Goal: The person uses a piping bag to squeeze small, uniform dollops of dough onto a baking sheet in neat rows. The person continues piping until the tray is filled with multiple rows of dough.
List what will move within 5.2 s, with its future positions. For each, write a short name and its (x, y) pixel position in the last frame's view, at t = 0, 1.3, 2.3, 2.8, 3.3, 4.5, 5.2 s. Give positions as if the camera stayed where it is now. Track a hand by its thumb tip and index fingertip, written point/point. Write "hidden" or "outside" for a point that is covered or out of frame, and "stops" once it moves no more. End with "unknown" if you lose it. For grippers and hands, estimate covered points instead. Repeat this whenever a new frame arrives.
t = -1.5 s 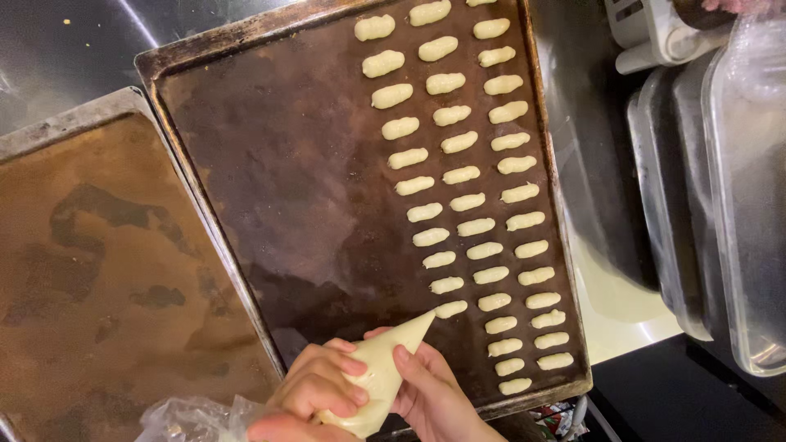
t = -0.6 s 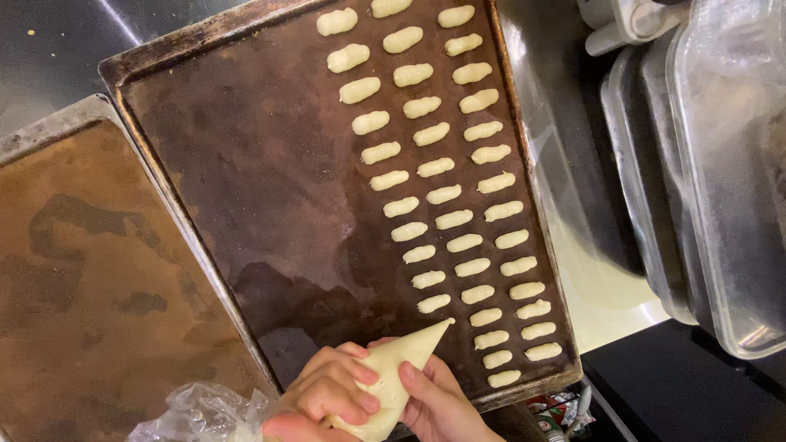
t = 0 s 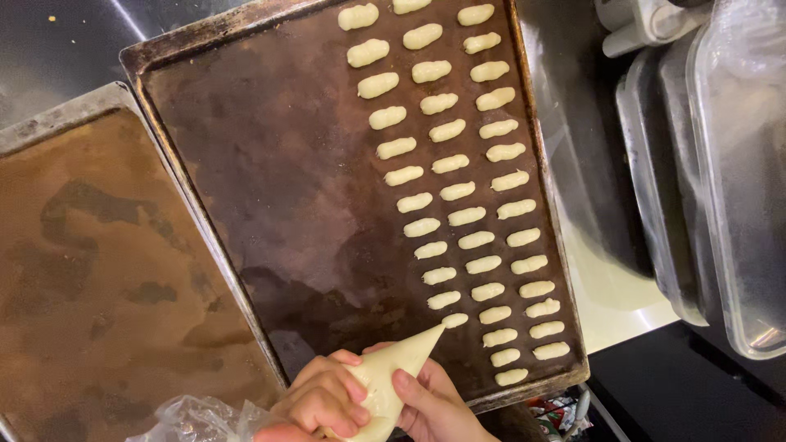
clear plastic piping bag filled with pale dough: (373, 393) (389, 401) (377, 411) (389, 417) (395, 412) (407, 429) (410, 426)
left hand: (275, 435)/(350, 425) (379, 431)/(379, 414) outside/(366, 428) outside/(369, 439) outside/(379, 433) outside outside
right hand: (403, 368)/(374, 351) (423, 361)/(390, 357) (405, 369)/(372, 366) (408, 402)/(378, 383) (416, 393)/(389, 374) (425, 432)/(384, 404) (420, 427)/(390, 402)

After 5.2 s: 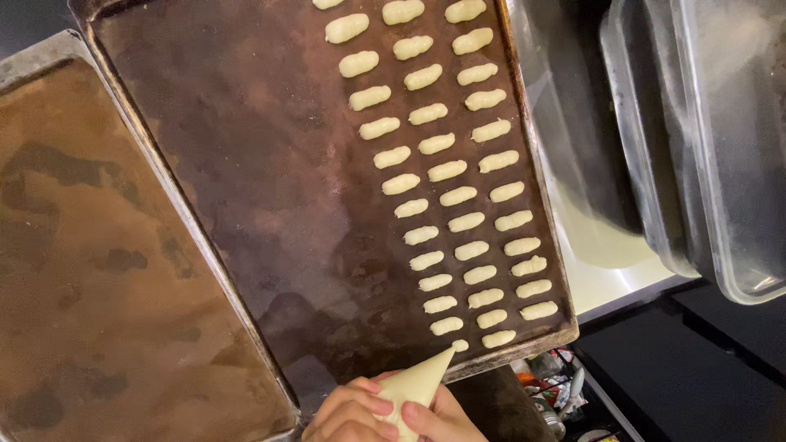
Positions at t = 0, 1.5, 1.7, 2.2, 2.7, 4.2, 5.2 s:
clear plastic piping bag filled with pale dough: (403, 403) (400, 377) (355, 340) (180, 43) outside (210, 33) (234, 22)
left hand: (394, 429)/(379, 433) (367, 406)/(359, 391) (273, 293)/(299, 252) outside/(187, 18) outside outside/(210, 15) outside/(242, 26)
right hand: (412, 403)/(382, 381) (433, 390)/(388, 349) (408, 357)/(374, 286) outside outside outside outside/(267, 7)

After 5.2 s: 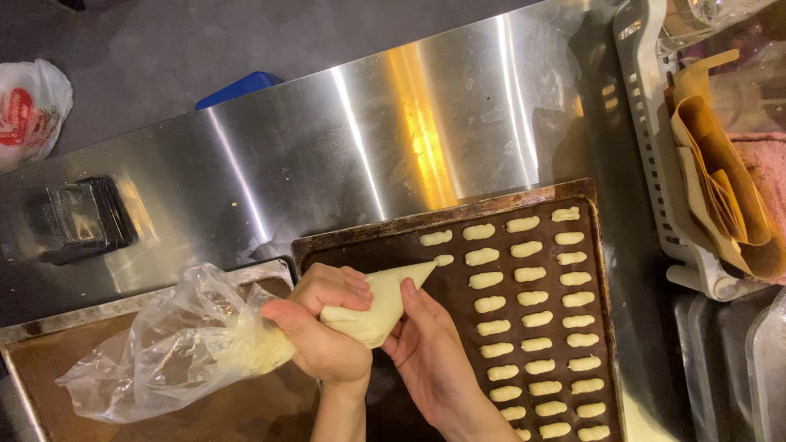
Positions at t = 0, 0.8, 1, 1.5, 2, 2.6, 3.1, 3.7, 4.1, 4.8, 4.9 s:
clear plastic piping bag filled with pale dough: (356, 314) (343, 328) (356, 337) (366, 333) (360, 342) (349, 355) (367, 358) (364, 366) (361, 369) (350, 408) (358, 401)
left hand: (265, 317)/(359, 311) (240, 350)/(343, 324) (255, 350)/(355, 330) (279, 330)/(366, 329) (269, 346)/(356, 342) (246, 375)/(345, 357) (285, 357)/(368, 356) (277, 374)/(361, 372) (271, 377)/(356, 377) (237, 408)/(329, 410) (247, 414)/(344, 412)
right hand: (414, 279)/(373, 284) (408, 288)/(368, 282) (421, 294)/(378, 290) (426, 293)/(383, 295) (417, 299)/(375, 304) (409, 310)/(368, 310) (420, 323)/(383, 323) (413, 332)/(379, 330) (406, 333)/(374, 332) (394, 394)/(386, 352) (417, 378)/(388, 345)

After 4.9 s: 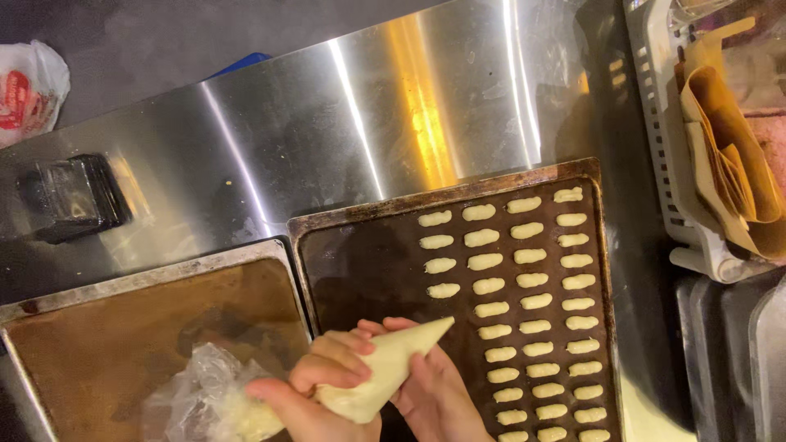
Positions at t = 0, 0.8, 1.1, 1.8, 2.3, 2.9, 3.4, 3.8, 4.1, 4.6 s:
clear plastic piping bag filled with pale dough: (361, 383) (381, 376) (381, 378) (371, 388) (387, 386) (385, 396) (375, 405) (393, 411) (394, 408) (387, 415)
left hand: (251, 400)/(348, 394) (298, 390)/(385, 383) (291, 396)/(377, 392) (273, 422)/(366, 396) (310, 398)/(389, 395) (298, 411)/(380, 411) (284, 440)/(372, 416) (310, 429)/(390, 420) (314, 418)/(392, 418) (300, 431)/(376, 432)
right hand: (420, 358)/(390, 327) (433, 337)/(397, 328) (428, 340)/(392, 330) (417, 347)/(378, 338) (430, 351)/(391, 346) (425, 360)/(386, 354) (418, 365)/(380, 357) (435, 374)/(397, 366) (434, 369)/(396, 365) (425, 375)/(388, 369)

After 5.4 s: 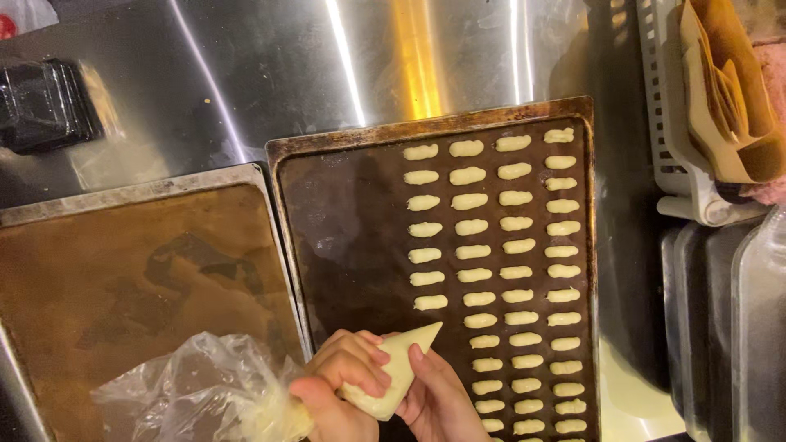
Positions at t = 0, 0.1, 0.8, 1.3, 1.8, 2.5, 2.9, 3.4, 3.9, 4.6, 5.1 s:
clear plastic piping bag filled with pale dough: (381, 381) (382, 379) (377, 388) (365, 393) (379, 407) (375, 410) (364, 410) (360, 426) (368, 416) (350, 421) (349, 432)
left hand: (295, 398)/(372, 392) (302, 390)/(375, 387) (287, 395)/(363, 402) (276, 425)/(355, 405) (290, 421)/(368, 418) (280, 422)/(359, 425) (268, 429)/(346, 428) outside (281, 429)/(350, 432) (260, 439)/(325, 439) outside
right hand: (420, 346)/(385, 339) (421, 343)/(388, 339) (413, 352)/(378, 346) (401, 355)/(365, 354) (416, 371)/(385, 363) (410, 375)/(377, 369) (399, 374)/(366, 370) (400, 397)/(373, 379) (408, 386)/(377, 370) (389, 390)/(360, 375) (386, 411)/(357, 393)

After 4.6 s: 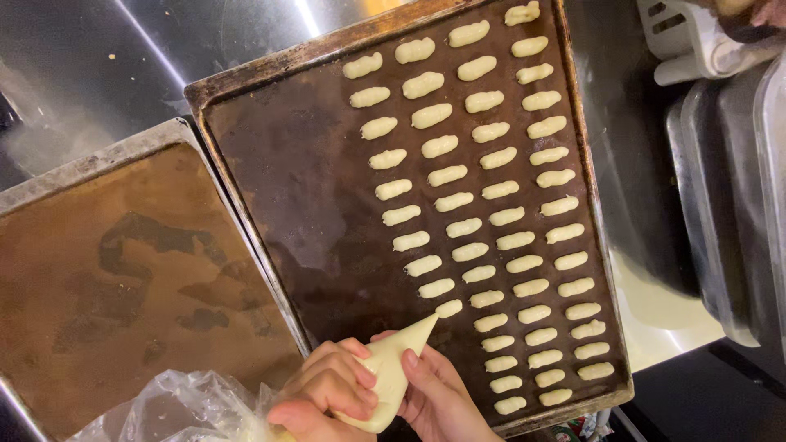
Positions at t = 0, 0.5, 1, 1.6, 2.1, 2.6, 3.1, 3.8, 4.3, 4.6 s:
clear plastic piping bag filled with pale dough: (376, 388) (377, 400) (389, 399) (377, 409) (387, 420) (395, 415) (390, 422) (379, 438) (407, 435) (409, 432)
left hand: (276, 429)/(353, 412) (381, 431)/(364, 430) (291, 440)/(367, 423) outside/(357, 433) outside outside/(376, 439) (337, 433)/outside (368, 396)/(376, 395) outside outside
right hand: (411, 349)/(379, 340) (412, 370)/(379, 358) (423, 363)/(389, 352) (410, 372)/(377, 362) (420, 389)/(386, 375) (430, 382)/(394, 366) (423, 391)/(382, 378) (409, 440)/(388, 410) (443, 395)/(403, 387) (444, 394)/(403, 386)

